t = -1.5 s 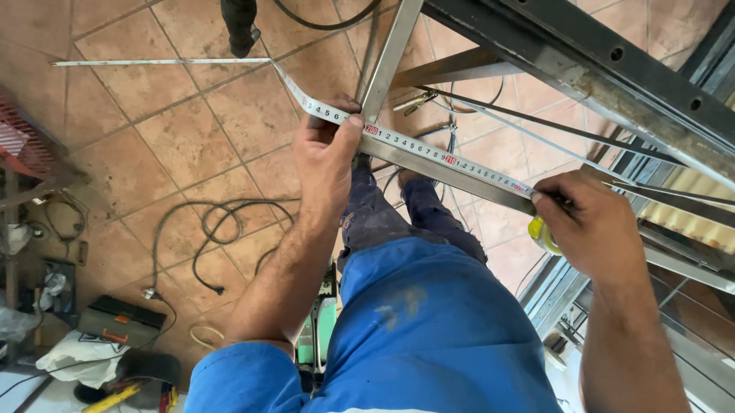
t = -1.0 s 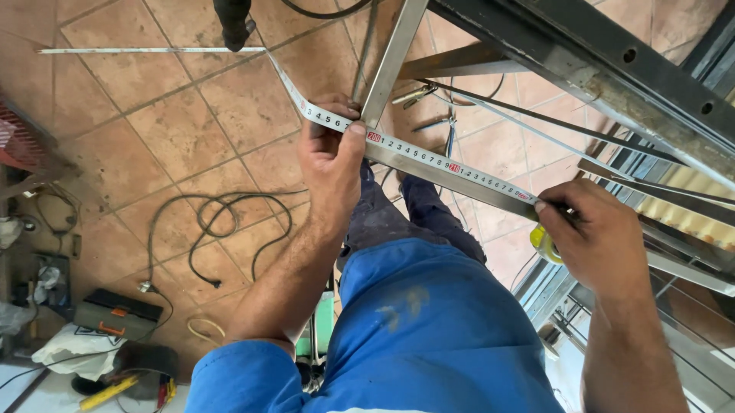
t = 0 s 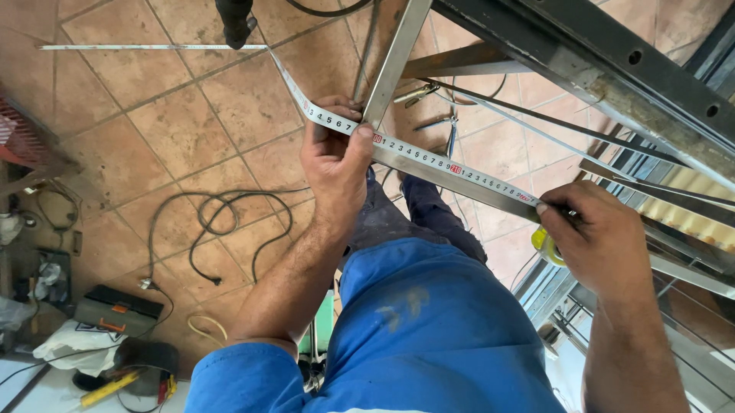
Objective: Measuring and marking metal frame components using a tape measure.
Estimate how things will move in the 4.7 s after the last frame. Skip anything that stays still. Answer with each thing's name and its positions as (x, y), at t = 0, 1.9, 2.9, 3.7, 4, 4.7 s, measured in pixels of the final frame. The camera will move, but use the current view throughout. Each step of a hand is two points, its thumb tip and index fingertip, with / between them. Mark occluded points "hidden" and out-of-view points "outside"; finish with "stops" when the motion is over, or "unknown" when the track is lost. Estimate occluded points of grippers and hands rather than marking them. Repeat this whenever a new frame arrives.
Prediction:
yellow tape measure: (549, 245) outside stops
right hand: (545, 210)/(542, 205) outside outside outside stops

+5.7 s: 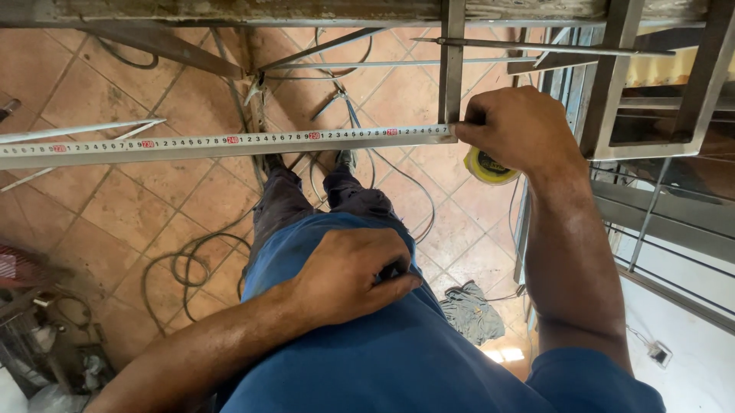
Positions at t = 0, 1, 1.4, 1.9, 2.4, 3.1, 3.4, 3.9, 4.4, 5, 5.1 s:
yellow tape measure: (491, 166) (484, 169) (484, 169) (488, 170) (488, 170) (490, 167) (491, 167) (480, 185) (347, 174) (147, 223) (139, 235)
left hand: (414, 271)/(404, 270) (425, 211)/(438, 143) (432, 209)/(433, 137) (433, 205)/(435, 131) (433, 198)/(435, 129) (431, 194)/(435, 128) (427, 205)/(440, 132) (299, 173)/(331, 189) (124, 150)/(144, 115) (141, 28)/outside (153, 15)/outside
right hand: (458, 132)/(468, 129) (461, 132)/(472, 132) (453, 130)/(478, 132) (453, 131)/(476, 135) (455, 132)/(476, 136) (457, 131)/(478, 135) (456, 128)/(477, 133) (437, 161)/(446, 167) (310, 134)/(324, 136) (100, 163)/(128, 169) (99, 180)/(112, 178)

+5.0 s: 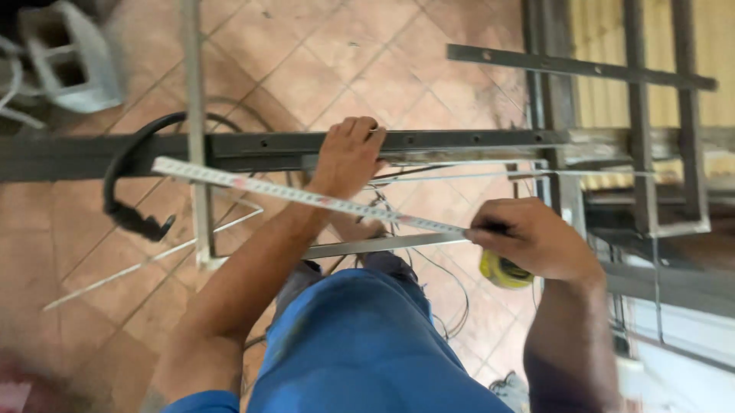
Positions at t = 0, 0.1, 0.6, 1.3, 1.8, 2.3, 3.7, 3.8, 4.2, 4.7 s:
yellow tape measure: (505, 268) (510, 274) (570, 262) (570, 280) (561, 273) (547, 269) (509, 276) (482, 284) (412, 281) (391, 281)
dark flat steel bar with holes: (396, 141) (394, 139) (393, 147) (446, 240) (447, 241) (448, 253) (313, 285) stops
left hand: (386, 164)/(383, 133) (384, 157)/(390, 131) (387, 170)/(395, 140) (437, 252)/(436, 232) (449, 254)/(439, 225) (394, 261)/(397, 239) (237, 274)/(241, 286) (257, 276)/(260, 286) (240, 272)/(253, 281) (219, 272)/(230, 277)
right hand: (472, 236)/(476, 240) (479, 245)/(480, 244) (535, 237)/(526, 226) (534, 258)/(527, 250) (527, 255)/(525, 252) (508, 252)/(510, 254) (527, 246)/(522, 242) (489, 259)/(483, 250) (403, 257)/(402, 252) (388, 255)/(387, 249)

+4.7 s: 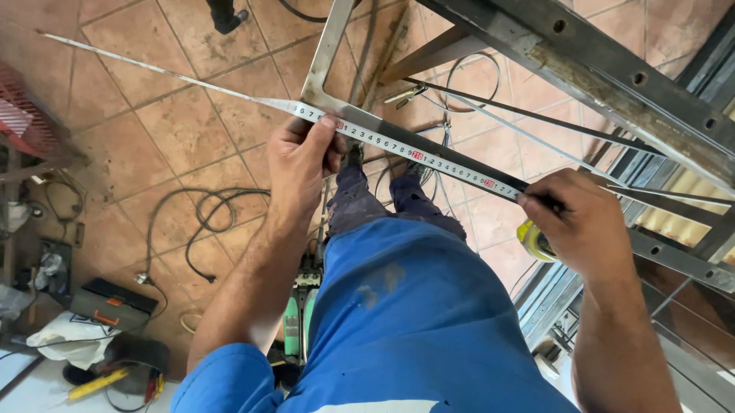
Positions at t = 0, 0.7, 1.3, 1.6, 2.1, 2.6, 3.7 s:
yellow tape measure: (537, 241) (532, 246) (513, 229) (510, 227) (512, 227) (514, 231) (512, 235)
dark flat steel bar with holes: (514, 184) (512, 187) (495, 177) stops
left hand: (330, 114)/(337, 128) (338, 118)/(342, 138) (331, 100)/(331, 121) (326, 100)/(327, 122) (321, 99)/(325, 123) (376, 153)/(367, 166) (398, 176)/(407, 140)
right hand: (528, 204)/(527, 195) (521, 209)/(525, 200) (506, 192)/(523, 192) stops

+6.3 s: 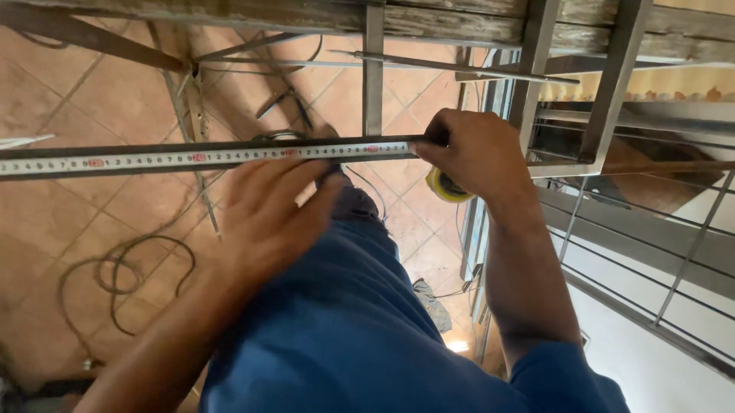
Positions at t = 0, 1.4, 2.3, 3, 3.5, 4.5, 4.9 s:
yellow tape measure: (448, 185) (481, 172) (480, 174) (480, 174) (485, 167) (449, 146) (453, 140)
long pointed metal scriber: (459, 68) (459, 68) (459, 68) (459, 68) (459, 68) (459, 68) (444, 58)
left hand: (312, 182)/(306, 193) (382, 143)/(388, 148) stops
right hand: (413, 146)/(434, 144) (444, 145)/(439, 143) (441, 145)/(436, 142) (442, 146)/(434, 142) (445, 141)/(434, 145) (450, 135)/(432, 121) (486, 74)/(502, 44)

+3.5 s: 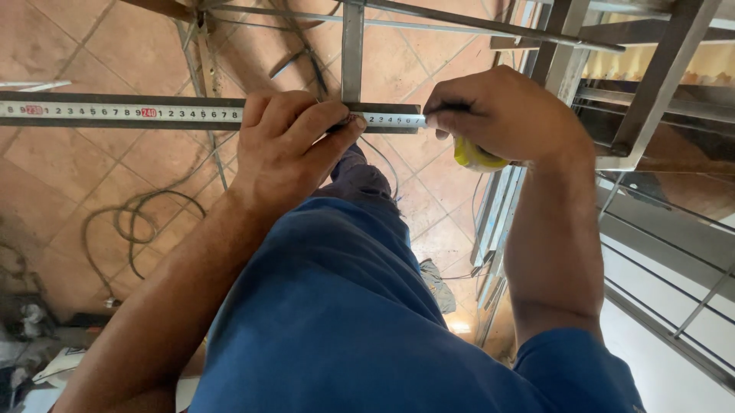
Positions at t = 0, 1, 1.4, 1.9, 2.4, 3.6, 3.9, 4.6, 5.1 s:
yellow tape measure: (479, 153) (437, 124) (439, 116) (438, 122) (448, 117) stops
long pointed metal scriber: (480, 24) (480, 24) (474, 18) (528, 111) (593, 223) (620, 230) (612, 192) (544, 251) (531, 258)
left hand: (354, 113)/(356, 123) (360, 114)/(361, 122) (358, 113)/(361, 121) (358, 115)/(359, 124) (368, 129)/(388, 118) (368, 156)/(404, 114) (369, 154)/(408, 114) (358, 147)/(412, 113) (374, 139)/(412, 114)
right hand: (437, 117)/(426, 122) (442, 110)/(422, 91) (495, 34)/outside (646, 48)/(671, 48) (533, 176)/(535, 153) outside/(655, 220) (586, 243)/(531, 258) (484, 181)/(461, 155) (469, 174)/(449, 167)

